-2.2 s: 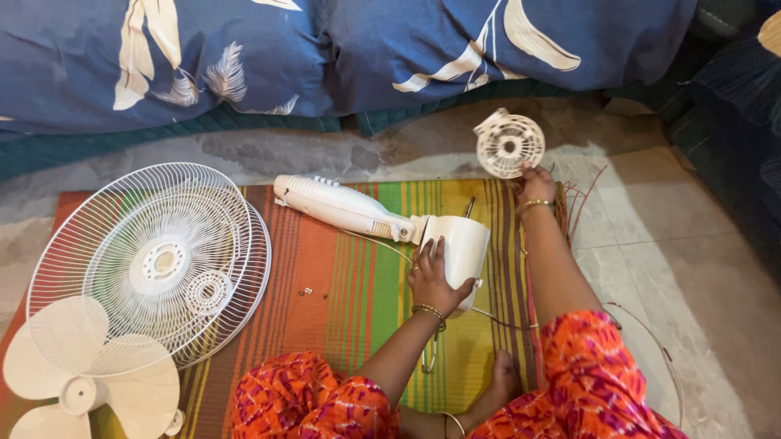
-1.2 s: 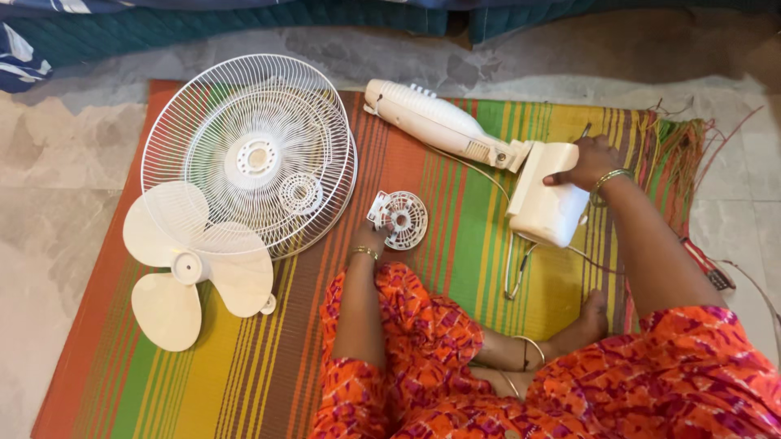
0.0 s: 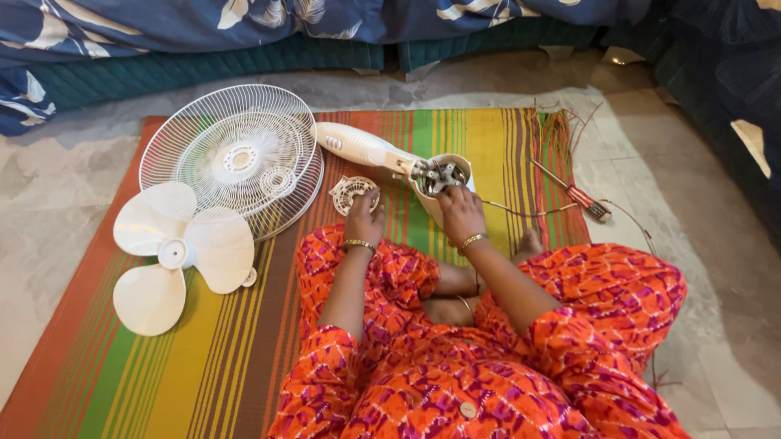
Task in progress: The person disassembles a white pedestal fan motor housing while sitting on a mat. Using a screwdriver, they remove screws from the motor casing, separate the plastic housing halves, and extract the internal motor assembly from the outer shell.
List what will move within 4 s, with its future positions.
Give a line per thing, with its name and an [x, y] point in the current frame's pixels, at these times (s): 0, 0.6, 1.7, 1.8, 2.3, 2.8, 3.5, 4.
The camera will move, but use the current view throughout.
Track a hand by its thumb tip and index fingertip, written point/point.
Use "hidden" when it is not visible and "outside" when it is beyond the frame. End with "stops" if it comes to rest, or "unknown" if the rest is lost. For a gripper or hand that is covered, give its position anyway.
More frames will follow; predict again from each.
white cylindrical motor housing shell: [444, 183] [445, 193] [449, 187] [450, 185] [455, 181] [447, 158] stops
white fan column with attached motor: [369, 149] [368, 154] [360, 122] [359, 120] [363, 123] [364, 116] stops
left hand: [381, 206]/[377, 189] [437, 183]/[430, 175] [406, 152]/[406, 144] [405, 153]/[406, 144] [428, 166]/[431, 158] [432, 176]/[441, 156] [434, 169]/[441, 150] [435, 169]/[441, 151]
right hand: [445, 211]/[437, 197] [450, 203]/[453, 189] [480, 176]/[454, 179] [488, 170]/[461, 172] [483, 155]/[486, 155] [465, 156]/[468, 157] [470, 157]/[472, 161] [467, 153]/[465, 149]

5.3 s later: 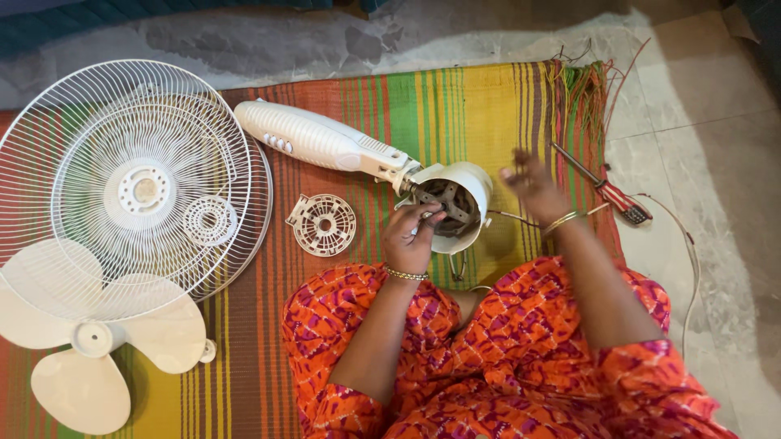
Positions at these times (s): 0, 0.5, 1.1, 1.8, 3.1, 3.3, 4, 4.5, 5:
white cylindrical motor housing shell: [461, 202] [448, 204] [450, 205] [447, 202] [448, 220] [438, 213] [476, 208] [481, 214] [484, 222]
white fan column with attached motor: [326, 143] [320, 143] [318, 143] [314, 141] [320, 154] [317, 147] [336, 163] [347, 168] [354, 171]
left hand: [441, 213]/[434, 204] [412, 213]/[406, 205] [409, 223]/[401, 216] [397, 221]/[390, 214] [453, 214]/[446, 180] [412, 199]/[397, 171] [418, 209]/[426, 197] [457, 236]/[452, 208] [467, 244]/[456, 209]
right hand: [506, 171]/[522, 154] [487, 182]/[448, 201] [489, 179]/[454, 179] [488, 183]/[457, 177] [482, 185]/[473, 172] [461, 195]/[458, 172] [478, 197]/[479, 190] [478, 203]/[479, 196] [482, 205]/[484, 195]

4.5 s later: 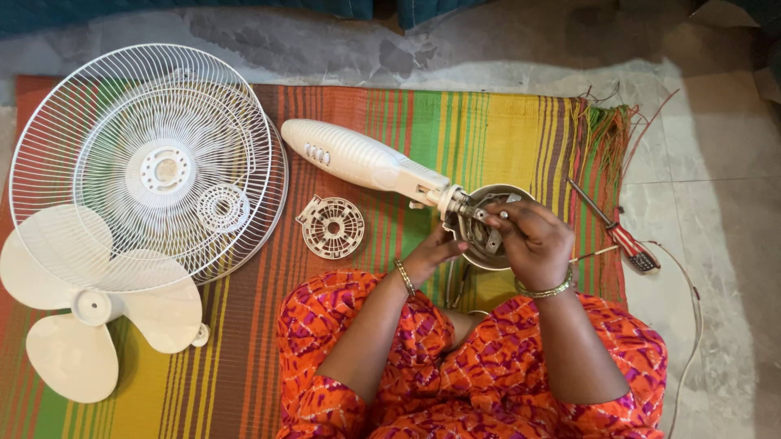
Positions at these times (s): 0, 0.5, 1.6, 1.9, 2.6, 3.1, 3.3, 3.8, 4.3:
white fan column with attached motor: [369, 163] [374, 167] [362, 154] [360, 154] [349, 152] [348, 149] [347, 149] [350, 151] [355, 142]
left hand: [465, 245]/[464, 218] [474, 255]/[467, 219] [470, 260]/[453, 221] [468, 257]/[435, 223] [488, 246]/[488, 236] [481, 232]/[485, 230] [480, 231]/[483, 227] [480, 229]/[479, 223] [457, 212]/[455, 209]
right hand: [492, 216]/[493, 208] [495, 218]/[499, 208] [505, 233]/[496, 219] [498, 239]/[488, 226] [496, 253]/[491, 237] [534, 251]/[529, 259] [530, 249]/[526, 255] [522, 259]/[525, 254] [516, 240]/[514, 209]

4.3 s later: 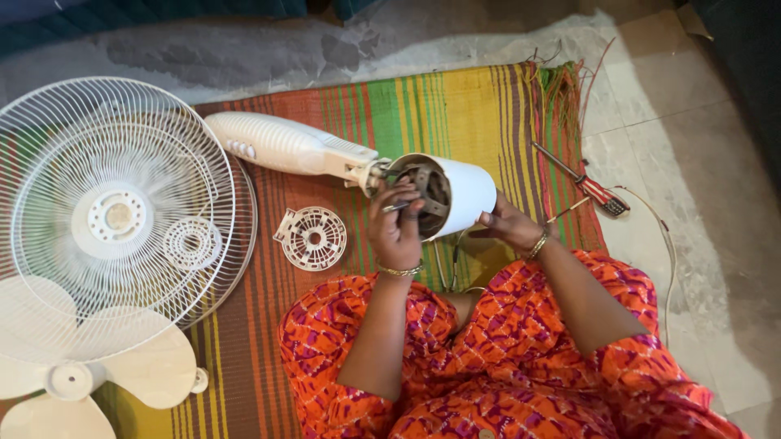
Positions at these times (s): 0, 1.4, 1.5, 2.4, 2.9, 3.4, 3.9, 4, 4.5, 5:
white cylindrical motor housing shell: [454, 195] [573, 136] [570, 155] [551, 144] [547, 155] [590, 134] [469, 263] [449, 261] [374, 305] [229, 409]
white fan column with attached motor: [301, 149] [298, 142] [296, 143] [302, 150] [314, 136] [320, 143] stops
left hand: [421, 199]/[418, 197] [383, 191]/[377, 186] [394, 194]/[388, 189] [421, 204]/[417, 191] [413, 198]/[411, 176] [386, 230]/[361, 199] [459, 332]/[395, 254] [436, 321]/[378, 257] [362, 348]/[318, 300] outside/[178, 425]
right hand: [483, 215]/[475, 185] [560, 156]/[623, 109] [557, 160]/[613, 117] [542, 148]/[592, 115] [530, 158]/[586, 125] [653, 157]/[613, 122] [489, 219]/[439, 203] [479, 221]/[434, 210] [443, 232]/[425, 233] [495, 203]/[490, 198]

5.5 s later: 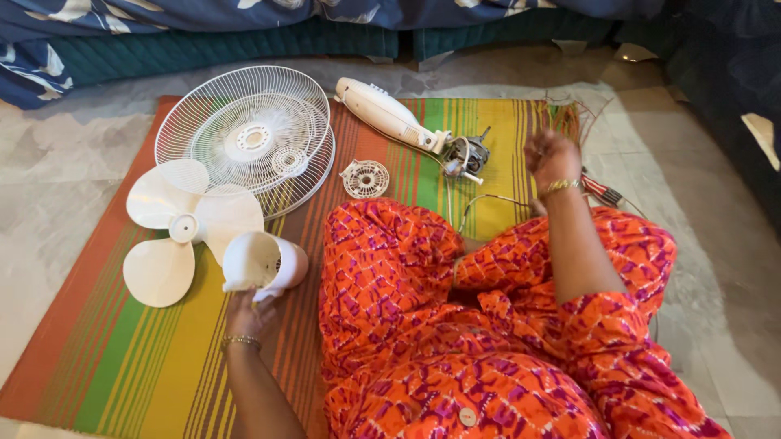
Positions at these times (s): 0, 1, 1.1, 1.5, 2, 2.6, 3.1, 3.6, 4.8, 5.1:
white fan column with attached motor: [392, 117] [392, 117] [392, 117] [392, 117] [392, 117] [389, 105] [389, 102] [393, 102] [405, 47] [354, 95]
left hand: [254, 288]/[251, 282] [336, 121]/[311, 96] [365, 92]/[337, 65] [401, 118]/[392, 111] [407, 156]/[409, 156] [409, 142]/[401, 143] [415, 141]/[406, 140] [419, 138]/[407, 135] [448, 119]/[442, 91] [425, 133]/[417, 115]
right hand: [549, 130]/[543, 133] [686, 21]/[673, 19] [678, 35]/[666, 33] [528, 144]/[526, 143] [487, 171]/[495, 157] [484, 165]/[488, 160] [488, 157]/[490, 159] [493, 158]/[492, 165] [491, 174]/[468, 184] [481, 186]/[465, 198]

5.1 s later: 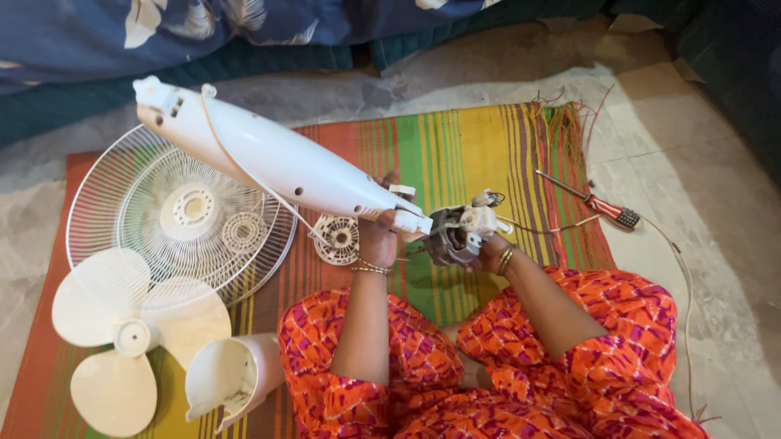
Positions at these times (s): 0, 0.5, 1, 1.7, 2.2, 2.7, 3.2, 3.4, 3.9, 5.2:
white fan column with attached motor: [293, 168] [301, 193] [306, 184] [295, 184] [301, 185] [299, 192] [298, 194] [298, 193] [298, 189] [301, 185]
left hand: [393, 214]/[380, 178] [384, 209]/[370, 189] [399, 208]/[381, 193] [342, 224]/[362, 182] [316, 221]/[358, 186] [313, 226]/[353, 190] [313, 226]/[353, 190] [313, 225]/[353, 191] [316, 222]/[357, 195] [312, 215]/[355, 186]
right hand: [468, 220]/[452, 235] [477, 210]/[457, 226] [454, 213]/[461, 182] [455, 205]/[460, 182] [452, 216]/[450, 198] [498, 202]/[492, 207] [489, 205]/[482, 213] [490, 208]/[480, 209] [488, 211]/[484, 215] [482, 202]/[482, 205]

